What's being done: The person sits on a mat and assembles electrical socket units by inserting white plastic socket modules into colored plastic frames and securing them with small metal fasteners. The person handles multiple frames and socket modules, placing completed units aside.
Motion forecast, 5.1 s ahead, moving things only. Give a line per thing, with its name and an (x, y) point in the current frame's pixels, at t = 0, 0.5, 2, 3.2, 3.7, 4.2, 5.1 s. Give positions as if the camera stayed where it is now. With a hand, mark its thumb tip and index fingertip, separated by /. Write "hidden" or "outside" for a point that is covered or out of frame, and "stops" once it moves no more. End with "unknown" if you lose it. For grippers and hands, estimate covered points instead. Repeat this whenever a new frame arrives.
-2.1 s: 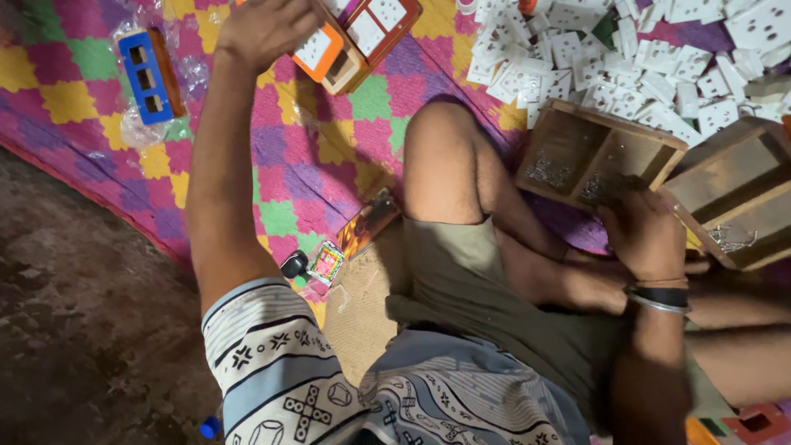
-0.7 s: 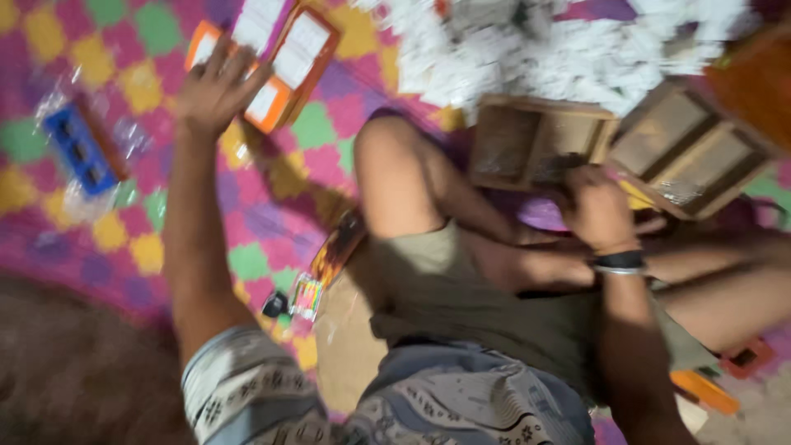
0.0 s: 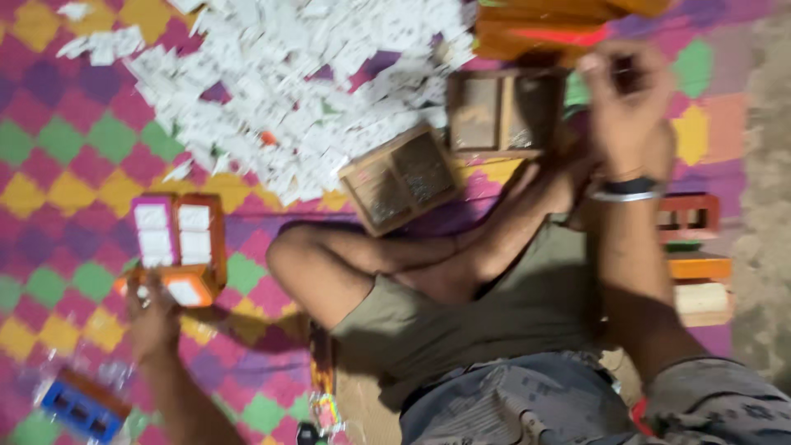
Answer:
orange faceplate with three white modules: (164, 289) (166, 284) (154, 278) stops
red-brown three-slot faceplate: hidden hidden outside hidden hidden hidden (320, 228)
open wooden socket box: hidden hidden outside hidden hidden (155, 224) (155, 224)
left hand: (194, 313)/(147, 269) (171, 285)/(152, 261) (255, 247)/(208, 244) unknown
right hand: (591, 64)/(606, 62) (546, 111)/(547, 112) outside (426, 252)/(419, 229) (423, 244)/(415, 227) (413, 243)/(405, 221) (351, 139)/(324, 118)

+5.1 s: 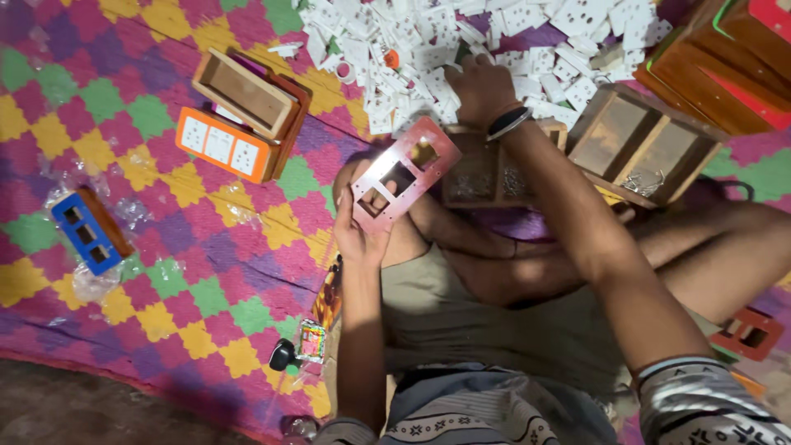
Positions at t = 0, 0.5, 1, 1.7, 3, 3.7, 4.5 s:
red-brown three-slot faceplate: (400, 176) (514, 155) (453, 126) (503, 146) (481, 139) (489, 139) (534, 153)
white square socket module: hidden (498, 185) (428, 158) (474, 169) (461, 164) (465, 162) (496, 174)
left hand: (344, 190)/(365, 167) (453, 163)/(489, 138) (431, 153)/(424, 122) (472, 154)/(481, 135) (452, 146)/(458, 126) (455, 145)/(464, 125) (482, 150)/(510, 138)
right hand: (465, 104)/(451, 70) (509, 191)/(522, 175) (529, 168)/(538, 170) (510, 191)/(508, 181) (523, 182)/(524, 177) (519, 180)/(512, 171) (503, 172)/(500, 163)

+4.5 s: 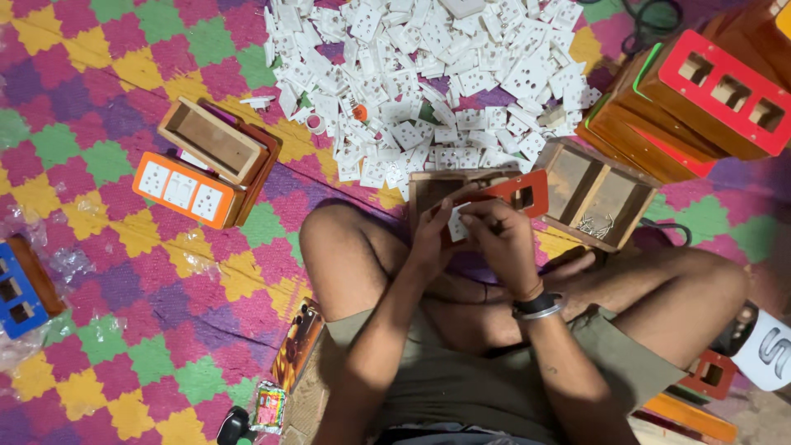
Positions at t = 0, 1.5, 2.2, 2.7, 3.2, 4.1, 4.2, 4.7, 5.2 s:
red-brown three-slot faceplate: (494, 201) (516, 191) (500, 187) (415, 142) (440, 145) (449, 150) (449, 148) (452, 146) (445, 154)
white square socket module: (460, 221) (481, 203) (473, 199) (404, 176) (423, 177) (433, 180) (433, 178) (440, 175) (433, 182)
left hand: (446, 199)/(471, 188) (381, 189)/(381, 165) (453, 213)/(463, 193) (394, 187)/(394, 173) (413, 188)/(415, 175) (424, 192)/(423, 174) (424, 191)/(424, 175) (429, 186)/(431, 178) (424, 192)/(424, 184)
right hand: (466, 219)/(463, 210) (528, 192)/(517, 202) (519, 177)/(505, 188) (439, 250)/(430, 245) (450, 234)/(446, 225) (451, 188)/(449, 187) (451, 188)/(449, 186) (455, 183)/(457, 179) (454, 198)/(454, 188)

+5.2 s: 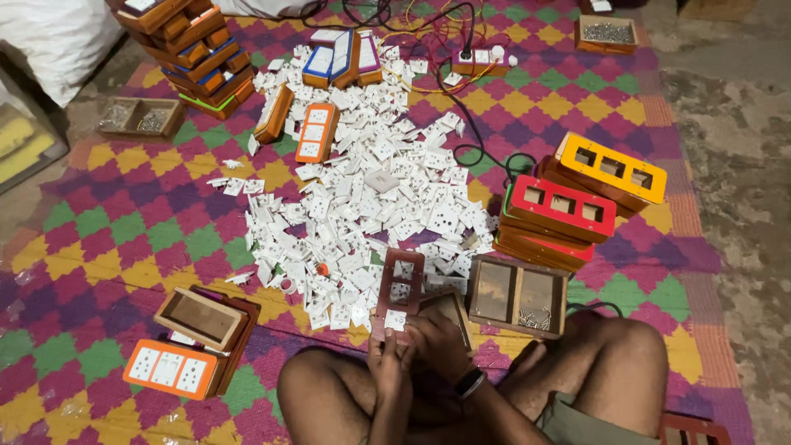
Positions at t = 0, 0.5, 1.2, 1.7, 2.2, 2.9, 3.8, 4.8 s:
red-brown three-slot faceplate: (399, 293) (401, 297) (396, 302) (373, 299) (382, 297) (407, 294) stops
white square socket module: (395, 319) (397, 322) (390, 330) (369, 328) (376, 324) (399, 324) stops
left hand: (389, 330)/(388, 322) (391, 331)/(390, 320) (385, 340)/(380, 322) (365, 341)/(360, 324) (370, 336)/(367, 322) (392, 335)/(388, 317) (391, 339)/(392, 332) (395, 340)/(392, 329)
right hand: (412, 329)/(409, 320) (411, 331)/(412, 326) (418, 341)/(414, 334) (417, 378)/(411, 370) (417, 367)/(415, 364) (416, 327)/(411, 328) (406, 333)/(408, 327) (410, 336)/(411, 327)

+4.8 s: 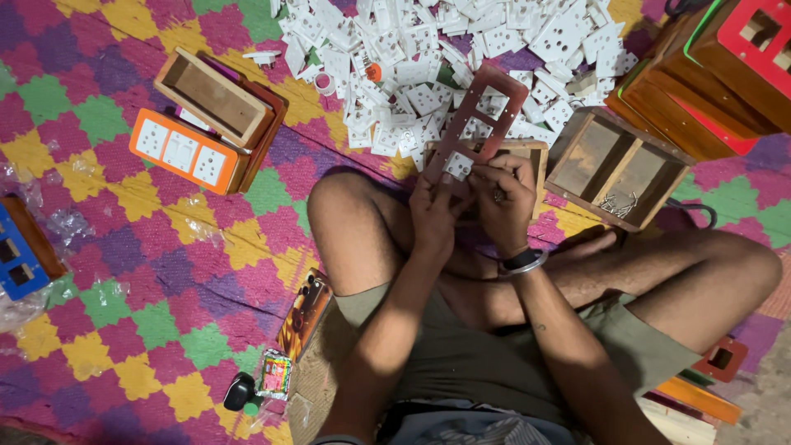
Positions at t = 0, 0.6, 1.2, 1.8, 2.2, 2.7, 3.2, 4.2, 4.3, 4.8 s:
red-brown three-slot faceplate: (476, 129) (458, 132) (464, 128) (460, 130) (462, 125) (435, 120) (441, 118) (507, 140) (511, 141) (515, 143)
white square socket module: (459, 166) (446, 165) (449, 161) (446, 164) (446, 160) (425, 153) (430, 153) (479, 170) (483, 172) (485, 176)
left hand: (448, 177)/(447, 163) (438, 175)/(435, 160) (438, 172)/(436, 154) (436, 174)/(435, 160) (436, 173)/(435, 155) (418, 166)/(418, 152) (421, 164)/(419, 151) (468, 179)/(471, 157) (471, 180)/(474, 157) (474, 182)/(478, 158)
right hand: (472, 178)/(478, 169) (459, 201)/(467, 186) (458, 198)/(465, 164) (460, 198)/(466, 174) (462, 196)/(467, 173) (460, 209)/(465, 210) (455, 207)/(457, 203) (498, 174)/(499, 165) (494, 173)/(496, 164) (491, 175)/(491, 168)

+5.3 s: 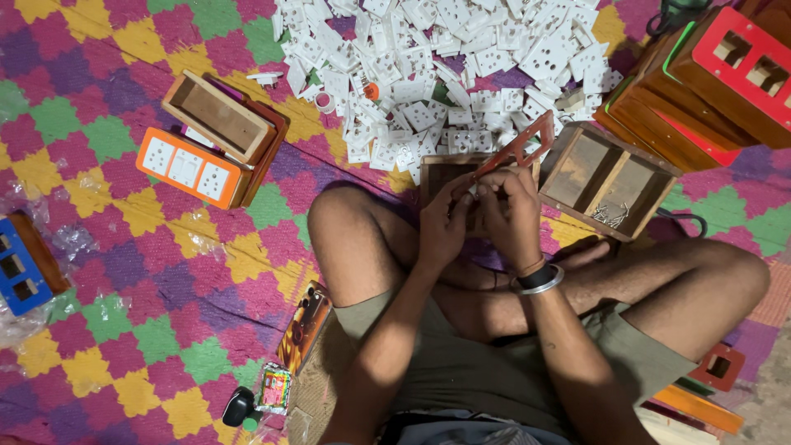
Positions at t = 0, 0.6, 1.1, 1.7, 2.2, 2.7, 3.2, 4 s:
red-brown three-slot faceplate: (507, 155) (510, 159) (509, 159) (525, 153) (382, 147) (368, 137) (349, 106) (437, 122)
white square socket module: (477, 188) (481, 192) (482, 190) (492, 168) (363, 178) (353, 169) (336, 138) (410, 145)
left hand: (467, 195)/(469, 172) (471, 198)/(473, 177) (472, 198)/(474, 177) (464, 188)/(462, 166) (336, 175)/(356, 153) (320, 166)/(341, 141) (306, 139)/(332, 112) (383, 132)/(407, 116)
right hand: (483, 189)/(486, 181) (492, 178)/(495, 179) (494, 178)/(502, 180) (547, 166)/(542, 168) (514, 116)/(506, 121) (470, 100)/(465, 96) (461, 56)/(480, 51) (529, 109)/(524, 100)

